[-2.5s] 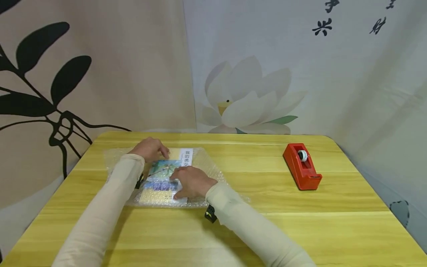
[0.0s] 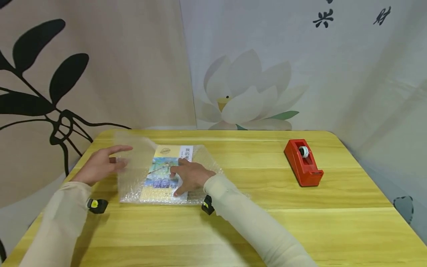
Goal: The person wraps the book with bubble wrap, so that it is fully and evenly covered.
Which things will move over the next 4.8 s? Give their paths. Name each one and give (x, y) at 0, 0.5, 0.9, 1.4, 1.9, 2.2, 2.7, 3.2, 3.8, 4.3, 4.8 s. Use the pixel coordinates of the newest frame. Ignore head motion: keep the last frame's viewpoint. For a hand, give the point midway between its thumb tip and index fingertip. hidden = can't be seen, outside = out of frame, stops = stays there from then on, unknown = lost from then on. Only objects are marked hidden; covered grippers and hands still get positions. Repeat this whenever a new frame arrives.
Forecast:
clear bubble wrap sheet: (170, 174) (174, 175) (180, 176) (183, 177) (183, 177) (183, 177) (183, 176) (185, 177) stops
left hand: (127, 156) (143, 153) (161, 157) (170, 163) (164, 168) (165, 171) (170, 170) (169, 172) stops
right hand: (169, 188) (168, 188) (169, 188) (168, 187) (168, 187) (168, 187) (168, 186) (181, 183) (220, 173) (227, 181) (223, 183)

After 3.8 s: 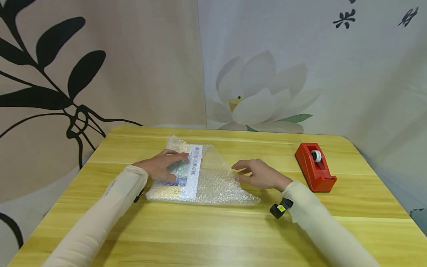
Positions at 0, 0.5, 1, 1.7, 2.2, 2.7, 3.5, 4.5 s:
clear bubble wrap sheet: (197, 177) (197, 178) (196, 177) (194, 176) (189, 174) (179, 172) (176, 172) (181, 169)
left hand: (178, 171) (178, 172) (178, 171) (178, 172) (178, 171) (180, 164) (174, 167) (171, 183)
right hand: (229, 174) (236, 182) (233, 184) (224, 169) (203, 187) (188, 185) (178, 191) (178, 190)

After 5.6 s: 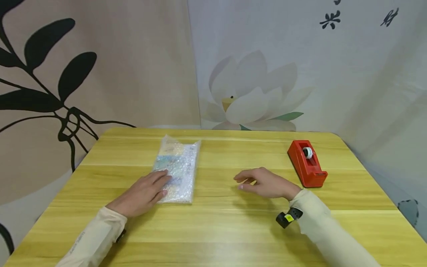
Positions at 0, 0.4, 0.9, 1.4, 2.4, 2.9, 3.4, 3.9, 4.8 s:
small tape roll: (308, 153) (308, 153) (308, 153) (308, 153) (308, 153) (307, 154) (314, 121) (307, 149) (311, 159)
strip of clear tape: hidden hidden hidden hidden (315, 168) (314, 147) (322, 120) (316, 139) (325, 161)
right hand: (231, 183) (263, 176) (306, 163) (317, 169) (315, 170) (311, 145) (316, 117) (314, 133) (324, 164)

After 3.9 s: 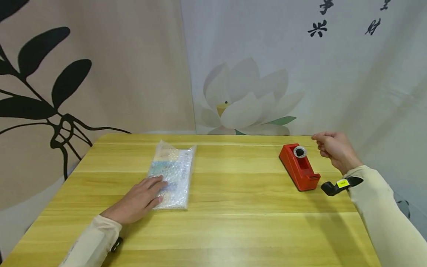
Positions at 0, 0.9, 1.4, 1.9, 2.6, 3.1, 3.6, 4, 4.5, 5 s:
small tape roll: (300, 152) (304, 162) stops
strip of clear tape: (309, 142) (318, 164) (316, 175) (312, 173) (317, 179) (315, 179) (299, 181) (283, 183) (242, 171) (212, 164)
right hand: (307, 136) (317, 166) (313, 179) (310, 179) (313, 183) (314, 181) unknown

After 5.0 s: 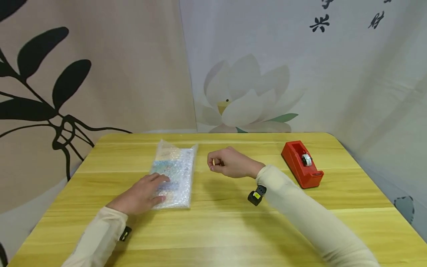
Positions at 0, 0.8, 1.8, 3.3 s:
strip of clear tape: (213, 163) (192, 161) (175, 165) (179, 165)
left hand: (165, 190) (165, 190) (165, 181) (167, 181)
right hand: (208, 169) (185, 167) (173, 168) (180, 169)

